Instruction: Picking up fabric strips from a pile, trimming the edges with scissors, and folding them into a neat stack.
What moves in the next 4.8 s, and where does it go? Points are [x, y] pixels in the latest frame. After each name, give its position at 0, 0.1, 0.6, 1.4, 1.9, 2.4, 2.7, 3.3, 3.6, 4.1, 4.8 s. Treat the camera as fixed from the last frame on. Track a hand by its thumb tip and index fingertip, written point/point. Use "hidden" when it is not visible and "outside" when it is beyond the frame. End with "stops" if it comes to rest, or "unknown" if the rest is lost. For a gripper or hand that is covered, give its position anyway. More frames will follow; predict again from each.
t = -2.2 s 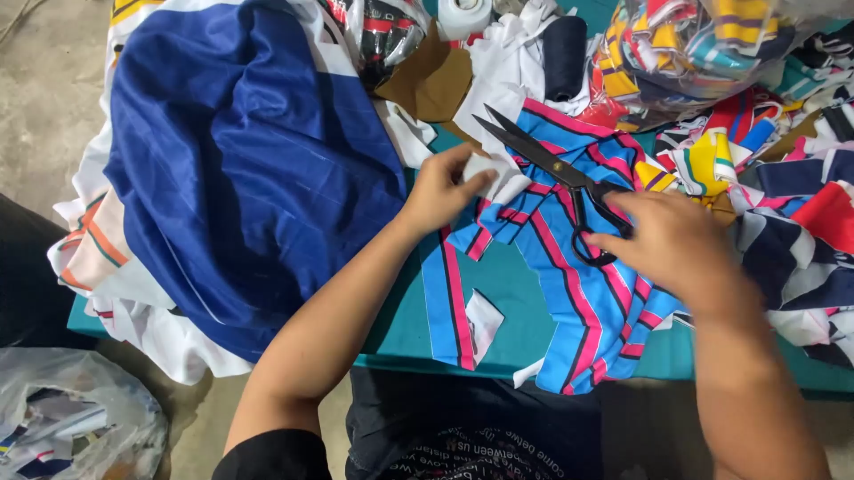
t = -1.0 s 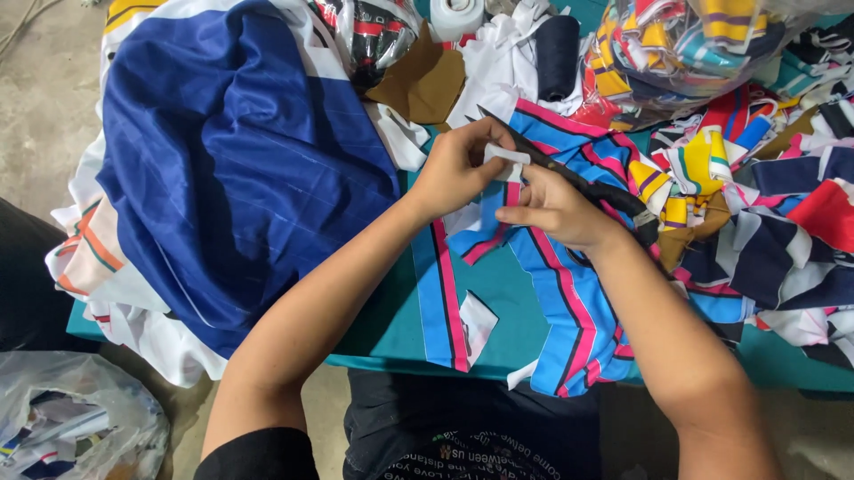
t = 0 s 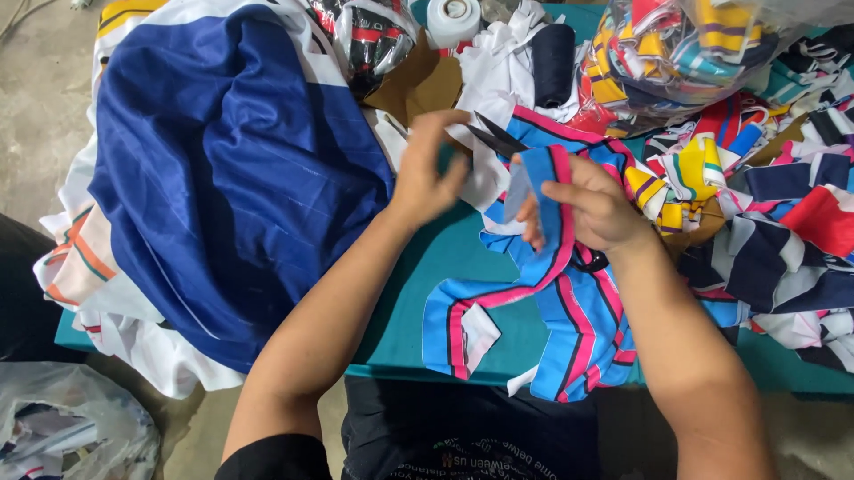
blue and pink striped fabric strip: [547, 233] [538, 234] [516, 231] [503, 217] [482, 218] [478, 218] [491, 199] [532, 175] [514, 207] [534, 217] [599, 136]
left hand: [462, 158]/[470, 116] [498, 186]/[502, 132] [479, 180]/[492, 168] [466, 158]/[467, 165] [428, 136]/[434, 132] [490, 174]/[488, 173] [491, 167]/[484, 166] [499, 202]/[490, 208] [514, 179]/[514, 136] [477, 162]/[479, 162] [498, 178]/[505, 141]
right hand: [543, 187]/[524, 178] [519, 194]/[501, 184] [558, 239]/[547, 177] [497, 218]/[516, 227] [499, 206]/[497, 171] [497, 200]/[505, 175] [505, 194]/[499, 193] [540, 185]/[529, 152] [516, 215]/[501, 185] [544, 218]/[526, 186] [628, 124]/[637, 100]

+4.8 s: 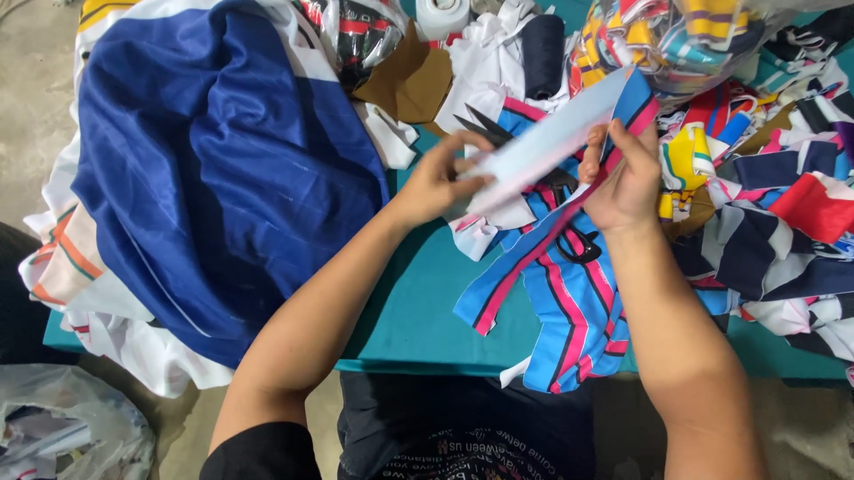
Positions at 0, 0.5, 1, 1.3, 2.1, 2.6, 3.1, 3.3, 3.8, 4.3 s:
blue and pink striped fabric strip: [587, 133] [517, 194] [498, 184] [486, 178] [475, 180] [482, 209] [485, 246] [487, 253] stops
left hand: [488, 177]/[494, 140] [493, 172]/[503, 200] [466, 138]/[462, 175] [461, 140]/[459, 176] [473, 152]/[471, 128] [478, 175]/[466, 183] [465, 219]/[448, 225] [495, 211]/[477, 221] [504, 206]/[492, 225] [500, 207]/[475, 228]
right hand: [616, 121]/[625, 96] [514, 189]/[500, 214] [493, 196]/[479, 166] [487, 191]/[481, 173] [472, 226]/[482, 210] [470, 225]/[481, 227] [499, 276]/[499, 251] [518, 271]/[532, 210] [492, 251]/[496, 238] [507, 236]/[505, 241]

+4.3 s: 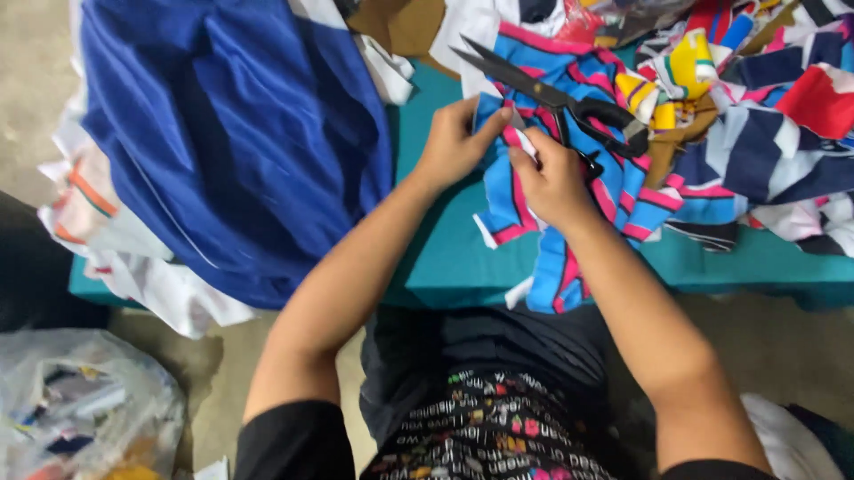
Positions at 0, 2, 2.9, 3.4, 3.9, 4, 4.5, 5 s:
blue and pink striped fabric strip: [500, 167] [517, 172] [511, 159] [499, 118] [486, 92] [487, 95] [488, 108] [488, 96]
left hand: [508, 108]/[484, 135] [526, 130]/[517, 133] [482, 116]/[477, 111] [480, 87]/[475, 54] [454, 69]/[453, 78] [444, 64]/[444, 78] [473, 99]/[477, 104] [466, 67]/[468, 70]
right hand: [516, 148]/[515, 155] outside [487, 141]/[494, 136] [504, 112]/[492, 102] [509, 140]/[492, 111] [514, 140]/[492, 110] [493, 140]/[505, 98] [510, 111]/[510, 114]

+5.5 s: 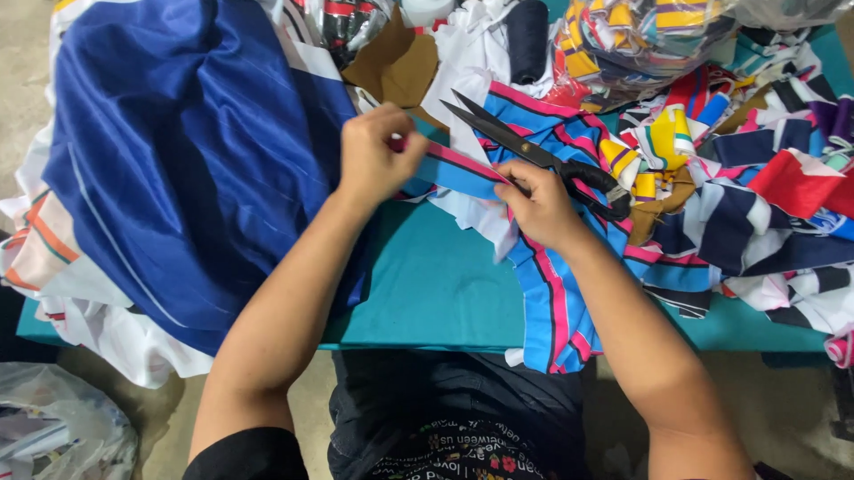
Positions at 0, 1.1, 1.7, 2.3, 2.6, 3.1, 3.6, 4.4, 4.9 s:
blue and pink striped fabric strip: [456, 171] [481, 214] [458, 195] [473, 187] [461, 204] [461, 211] [459, 215] [500, 172] [507, 169]
left hand: [411, 132]/[410, 148] [500, 236]/[502, 208] [471, 181]/[474, 172] [454, 179]/[484, 188] [484, 182]/[482, 207] [486, 169]/[474, 206] [487, 181]/[485, 195] [468, 189]/[464, 202] [411, 211]/[401, 222]
right hand: [498, 186]/[489, 186] [496, 219]/[490, 231] [488, 194]/[489, 175] [538, 145]/[535, 141] [500, 165]/[497, 156] [498, 168]/[496, 166] [485, 177]/[488, 173] [611, 119]/[606, 117] [680, 109]/[676, 107]

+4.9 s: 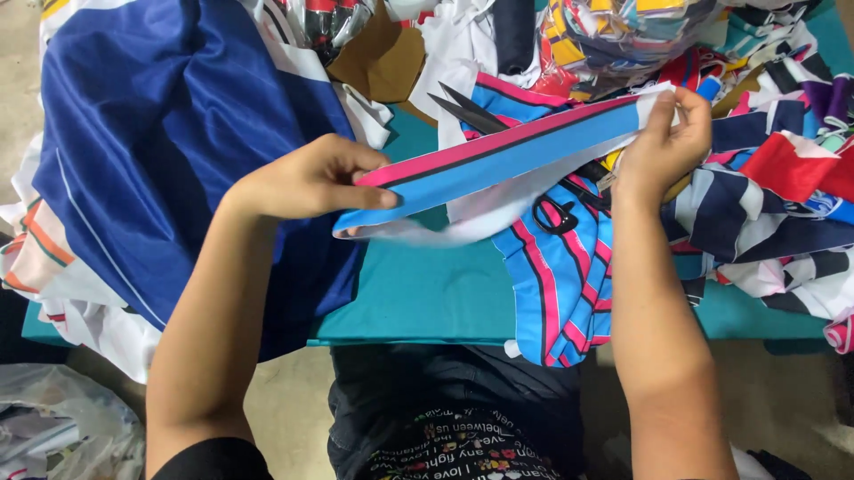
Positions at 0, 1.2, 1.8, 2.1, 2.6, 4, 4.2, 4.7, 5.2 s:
blue and pink striped fabric strip: [494, 160] [498, 167] [510, 167] [507, 175] [523, 167] [384, 225] [418, 212] [438, 205] [462, 193]
left hand: [394, 205]/[385, 217] [371, 232]/[367, 214] [380, 219]/[377, 203] [383, 224]/[380, 207] [499, 230]/[517, 194] [360, 235]/[365, 192] [360, 236]/[372, 221] [392, 240]/[373, 245] [419, 226]/[411, 197]
right hand: [671, 93]/[667, 90] [643, 100]/[648, 96] [673, 95]/[677, 87] [663, 93]/[663, 88] [664, 89]/[663, 86] [378, 203]/[373, 196] [453, 185]/[445, 166] [486, 179]/[488, 169] [493, 172]/[488, 158]

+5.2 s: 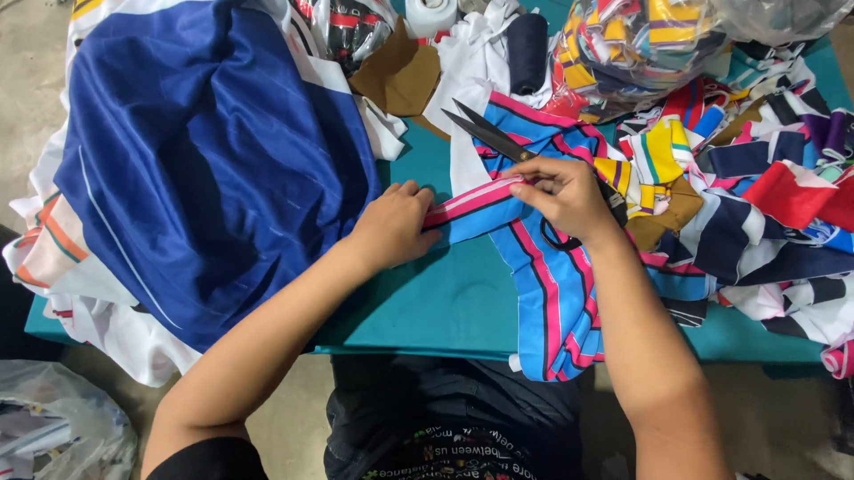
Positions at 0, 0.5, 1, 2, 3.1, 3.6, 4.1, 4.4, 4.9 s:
blue and pink striped fabric strip: [478, 209] [489, 197] [492, 167] [477, 165] [471, 167] [465, 163] [465, 161] [468, 163] [484, 161]
left hand: [433, 239]/[426, 211] [447, 222]/[445, 208] [440, 181]/[446, 175] [423, 157]/[436, 155] [420, 160]/[429, 150] [417, 148]/[416, 139] [416, 128]/[414, 127] [416, 133]/[413, 132] [430, 150]/[423, 152]
right hand: [510, 191]/[506, 176] [529, 169]/[525, 161] [539, 163]/[532, 146] [522, 175]/[519, 165] [525, 174]/[517, 171] [532, 177]/[515, 168] [523, 187]/[506, 185] [526, 186]/[516, 176] [551, 161]/[557, 153]

